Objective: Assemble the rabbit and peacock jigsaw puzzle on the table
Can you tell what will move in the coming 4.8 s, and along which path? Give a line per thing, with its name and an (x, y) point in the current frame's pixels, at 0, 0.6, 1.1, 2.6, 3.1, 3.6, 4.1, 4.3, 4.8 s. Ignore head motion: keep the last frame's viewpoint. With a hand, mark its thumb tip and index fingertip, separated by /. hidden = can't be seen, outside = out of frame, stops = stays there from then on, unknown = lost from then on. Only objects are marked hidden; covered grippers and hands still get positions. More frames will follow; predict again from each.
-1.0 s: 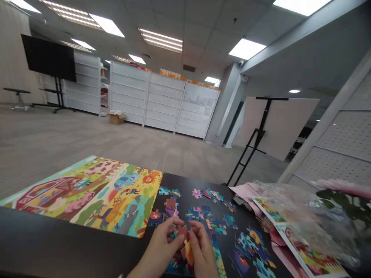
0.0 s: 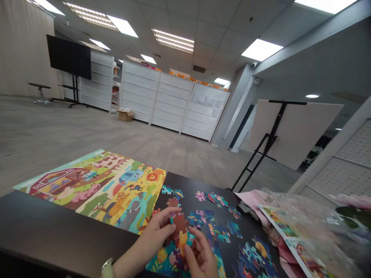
orange and teal puzzle piece: (185, 241) (194, 237) (195, 236) (184, 241) (181, 246) (201, 246) (220, 246) (255, 231) (238, 212)
brown puzzle piece: (179, 224) (181, 236) (181, 236) (174, 224) (174, 227) (172, 228) (162, 209) (157, 203) (147, 193)
left hand: (179, 226)/(182, 211) (181, 242)/(186, 224) (183, 237)/(187, 226) (178, 233)/(179, 214) (168, 239)/(180, 215) (170, 240)/(181, 219) (168, 214)/(166, 201) (159, 205)/(159, 194) (150, 194)/(151, 187)
right hand: (188, 241)/(187, 230) (198, 237)/(199, 232) (197, 237)/(198, 230) (187, 246)/(188, 237) (186, 246)/(184, 237) unknown

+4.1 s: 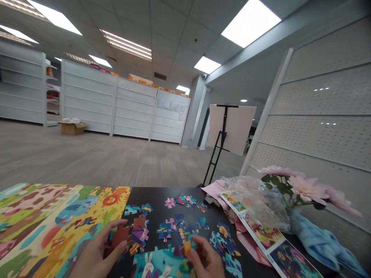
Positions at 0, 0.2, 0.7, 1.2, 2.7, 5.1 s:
orange and teal puzzle piece: (188, 247) (216, 218) (203, 205) hidden hidden hidden
brown puzzle piece: (120, 236) (114, 231) (99, 223) (101, 229) hidden hidden
orange and purple puzzle piece: hidden hidden hidden hidden (165, 222) (148, 230)
purple puzzle piece: (140, 236) (140, 236) (140, 236) (140, 236) (144, 225) hidden
left hand: (127, 239)/(127, 223) (117, 232)/(118, 218) (103, 223)/(106, 213) (105, 228)/(110, 218) (132, 235)/(140, 220) (137, 215)/(133, 216)
right hand: (191, 248)/(189, 240) (216, 214)/(213, 213) (199, 206)/(200, 202) (184, 208)/(178, 203) (170, 225)/(164, 213) (152, 224)/(154, 211)

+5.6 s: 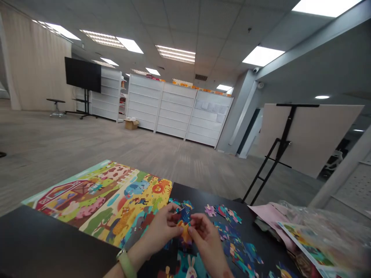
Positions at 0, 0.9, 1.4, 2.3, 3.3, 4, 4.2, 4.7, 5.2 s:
brown puzzle piece: hidden hidden hidden hidden (151, 220) (178, 222) (180, 225) (177, 225) (162, 211)
blue puzzle piece with orange patch: (184, 216) (181, 221) (184, 218) (190, 219) (201, 214) (191, 225) (191, 226) (191, 225) (174, 212)
orange and purple puzzle piece: (185, 233) (185, 238) (186, 235) (189, 236) (201, 231) (191, 246) (191, 247) (191, 245) (173, 230)
left hand: (187, 232)/(182, 215) (181, 235)/(181, 217) (182, 230)/(185, 216) (185, 236)/(182, 205) (147, 226)/(158, 210) (182, 222)/(183, 215) (184, 223)/(183, 217) (185, 241)/(184, 214) (166, 227)/(166, 204)
right hand: (187, 227)/(189, 219) (185, 230)/(185, 214) (188, 228)/(190, 218) (193, 222)/(196, 215) (208, 219)/(207, 212) (196, 229)/(196, 221) (194, 230)/(195, 223) (194, 229)/(194, 221) (175, 217)/(177, 211)

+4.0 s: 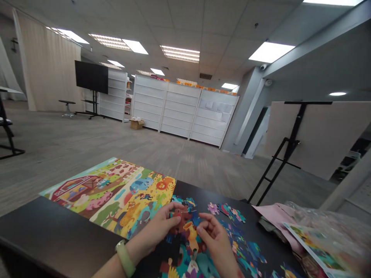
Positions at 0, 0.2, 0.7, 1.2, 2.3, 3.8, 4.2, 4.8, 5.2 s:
brown puzzle piece: (181, 217) (182, 220) (180, 219) (165, 206) (144, 205) hidden (142, 206) stops
blue puzzle piece with orange patch: (193, 221) (193, 221) (193, 220) (175, 208) (155, 208) hidden (155, 209) stops
orange and purple puzzle piece: (194, 241) (193, 242) (192, 240) (168, 227) (152, 224) hidden (154, 222) stops
left hand: (185, 217)/(185, 210) (187, 218)/(186, 212) (188, 235)/(187, 210) (169, 221)/(169, 199) (149, 232)/(156, 220) (146, 209)/(153, 207) (140, 212)/(146, 211) (146, 215)/(147, 218) (148, 212)/(150, 214)
right hand: (198, 224)/(198, 217) (197, 224)/(198, 219) (196, 224)/(197, 217) (177, 212)/(180, 207) (211, 218)/(207, 220) unknown

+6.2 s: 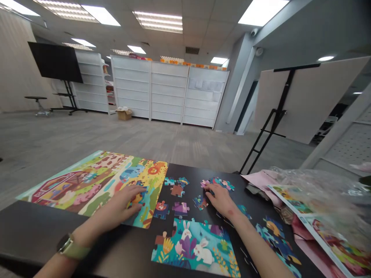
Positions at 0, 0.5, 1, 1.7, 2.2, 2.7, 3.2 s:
dark blue puzzle piece with red patch: (161, 209) (164, 207) (167, 207) (166, 236) stops
partly assembled rabbit puzzle: (195, 246) (195, 246) (195, 246) (215, 247) stops
left hand: (142, 204)/(148, 192) (160, 212)/(169, 202) (163, 213)/(171, 202) (159, 250)/(171, 231) (162, 248)/(171, 236) (162, 251)/(175, 242) (162, 251)/(173, 243)
right hand: (209, 193)/(203, 189) (222, 186)/(214, 183) (182, 259)/(178, 238) (207, 264)/(197, 246) stops

